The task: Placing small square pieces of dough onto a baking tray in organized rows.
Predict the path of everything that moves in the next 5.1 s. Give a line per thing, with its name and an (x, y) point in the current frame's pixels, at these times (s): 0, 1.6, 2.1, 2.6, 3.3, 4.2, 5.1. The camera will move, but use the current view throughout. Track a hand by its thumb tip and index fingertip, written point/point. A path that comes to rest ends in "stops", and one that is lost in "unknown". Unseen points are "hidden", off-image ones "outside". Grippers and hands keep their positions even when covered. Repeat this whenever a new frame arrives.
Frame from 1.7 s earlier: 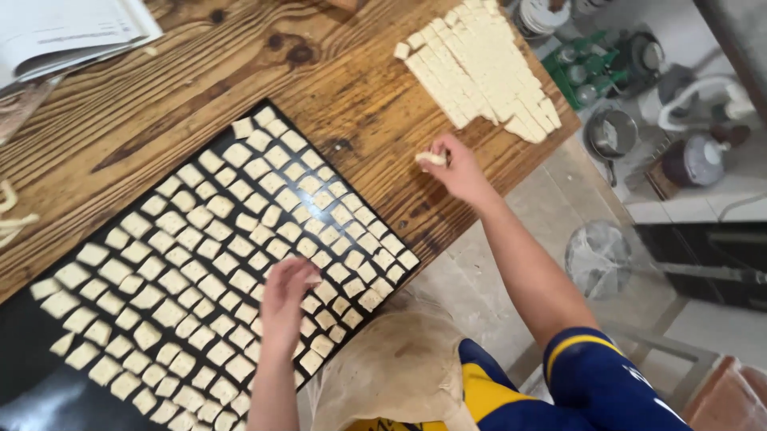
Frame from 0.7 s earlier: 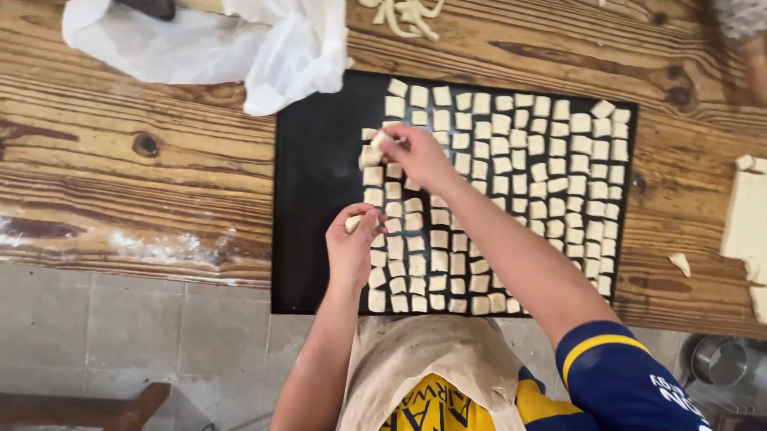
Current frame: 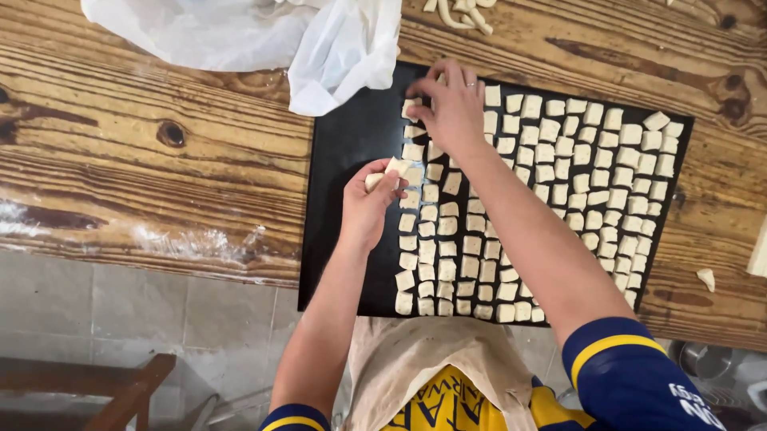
black baking tray: (491, 198) (491, 198) (479, 275) (455, 275) (420, 276) (444, 225) (450, 225)
scored dough strip: (763, 236) (763, 236) (763, 236) (763, 236) (763, 236) (763, 236) outside
right hand: (406, 109)/(411, 96) (677, 309)/(651, 309) (579, 350)/(546, 340) (441, 381)/(429, 376) (556, 356)/(540, 352) (727, 338)/(715, 327) outside

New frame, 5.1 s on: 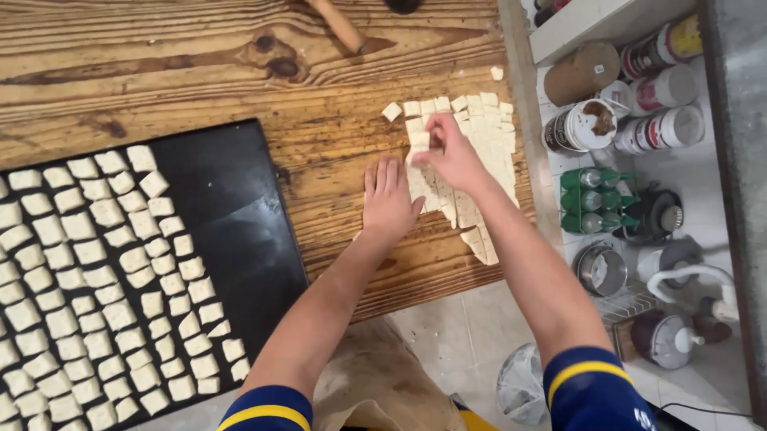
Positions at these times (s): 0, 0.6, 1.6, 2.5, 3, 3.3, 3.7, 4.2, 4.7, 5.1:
scored dough strip: (418, 150) (361, 227) (243, 402) (236, 383) (237, 352) (235, 353) (230, 334) hidden hidden hidden
left hand: (423, 199)/(400, 166) (357, 238)/(358, 210) (237, 414)/(241, 397) (236, 392)/(235, 370) (227, 374)/(226, 354) (225, 361)/(224, 341) (226, 342)/(221, 325) (211, 314)/(191, 296) (205, 342)/(208, 335) (354, 230)/(359, 220)
right hand: (414, 157)/(429, 127) (390, 192)/(385, 173) (236, 367)/(233, 354) (213, 372)/(215, 360) (218, 334)/(214, 316) (215, 295)/(215, 286) (204, 301)/(202, 294) (200, 270)/(199, 262) (345, 150)/(346, 122) (406, 143)/(407, 124)

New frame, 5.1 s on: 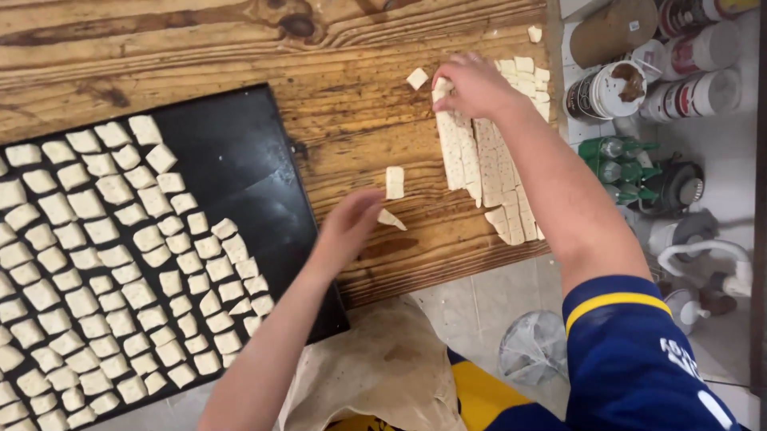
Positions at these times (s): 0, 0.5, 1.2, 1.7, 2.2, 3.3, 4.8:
scored dough strip: (448, 134) (462, 126) (284, 245) (231, 276) (244, 270) (220, 241) (291, 318)
left hand: (377, 206)/(382, 195) (459, 166)/(447, 141) (273, 234)/(274, 212) (194, 284)/(196, 268) (199, 276)/(202, 253) (178, 251)/(179, 232) (276, 343)/(261, 327)
right hand: (432, 110)/(433, 89) (462, 131)/(471, 107) (310, 177)/(296, 175) (189, 216)/(184, 207) (186, 189)/(177, 176) (134, 147)/(125, 125) (278, 335)/(273, 320)

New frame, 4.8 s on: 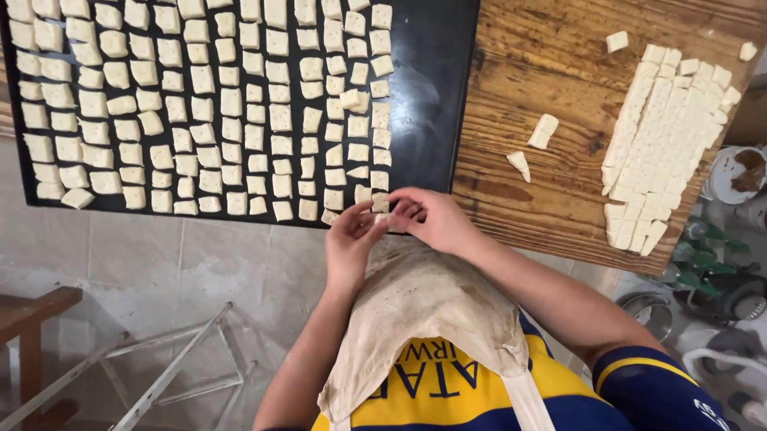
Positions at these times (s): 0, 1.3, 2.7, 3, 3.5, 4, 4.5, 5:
scored dough strip: (628, 123) (628, 123) (656, 133) (567, 132) (355, 233) (372, 219) (379, 209) (383, 192)
left hand: (384, 225)/(372, 207) (352, 198)/(350, 190) (658, 167)/(673, 124) (608, 114)/(616, 95) (358, 213)/(363, 194) (383, 198)/(384, 186) (385, 194)/(384, 182) (387, 179)/(384, 164)
right hand: (391, 217)/(393, 202) (424, 157)/(438, 151) (727, 94)/(746, 70) (651, 89)/(639, 68) (402, 160)/(404, 147) (398, 148)/(394, 140) (392, 146)/(391, 134) (390, 139)/(385, 125)

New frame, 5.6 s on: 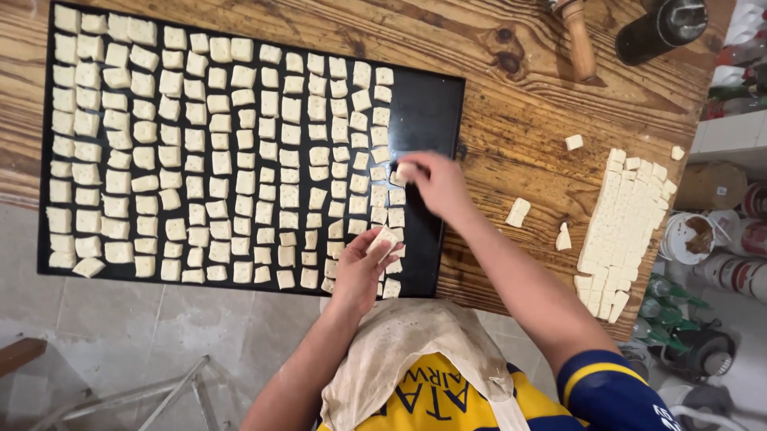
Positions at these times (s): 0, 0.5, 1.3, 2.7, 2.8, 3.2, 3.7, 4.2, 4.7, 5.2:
short rectangular dough piece: (518, 212) (518, 212) (518, 212) (518, 212) (518, 212) (518, 212) (497, 203) (368, 264) (390, 244) hidden
scored dough strip: (382, 243) (387, 224) hidden hidden hidden hidden hidden hidden hidden hidden
left hand: (386, 246)/(384, 232) (390, 224)/(387, 213) (334, 232)/(330, 221) (295, 267)/(298, 262) (295, 266)/(298, 262) (380, 255)/(384, 240) (496, 220)/(491, 208) (373, 269)/(368, 261) (396, 255)/(389, 247) (363, 278)/(360, 268)
right hand: (399, 177)/(398, 166) (404, 157)/(401, 154) (390, 128)/(392, 119) (427, 93)/(412, 84) (447, 94)/(430, 84) (544, 219)/(566, 197) (493, 210)/(501, 193) (445, 75)/(449, 72) (392, 212)/(395, 198) (409, 286)/(406, 275)

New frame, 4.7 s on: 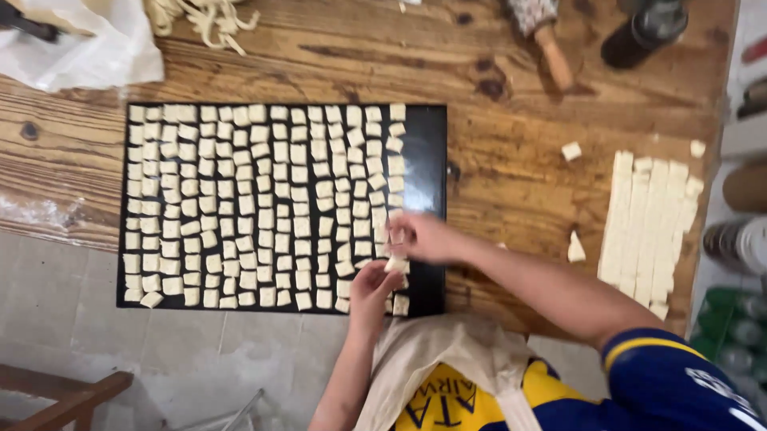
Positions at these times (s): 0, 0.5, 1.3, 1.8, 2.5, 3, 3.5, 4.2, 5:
scored dough strip: (615, 221) (615, 221) (615, 221) (625, 216) (629, 197) (445, 255) (377, 304) (410, 311) (401, 287)
broken length of dough strip: hidden hidden hidden hidden (664, 186) (566, 226) stops
left hand: (400, 274)/(393, 268) (368, 297)/(365, 288) (472, 284)/(475, 280) (623, 237)/(609, 198) (645, 206)/(648, 189) (477, 271)/(459, 254) (399, 320)/(392, 304) (415, 316)/(419, 304) (406, 289)/(404, 271)
right hand: (392, 235)/(394, 222) (418, 305)/(414, 295) (626, 184)/(638, 155) (620, 192)/(637, 164) (674, 190)/(690, 177) (499, 254)/(501, 235) (418, 301)/(425, 295) (419, 279)/(421, 264) (412, 258)/(413, 248)

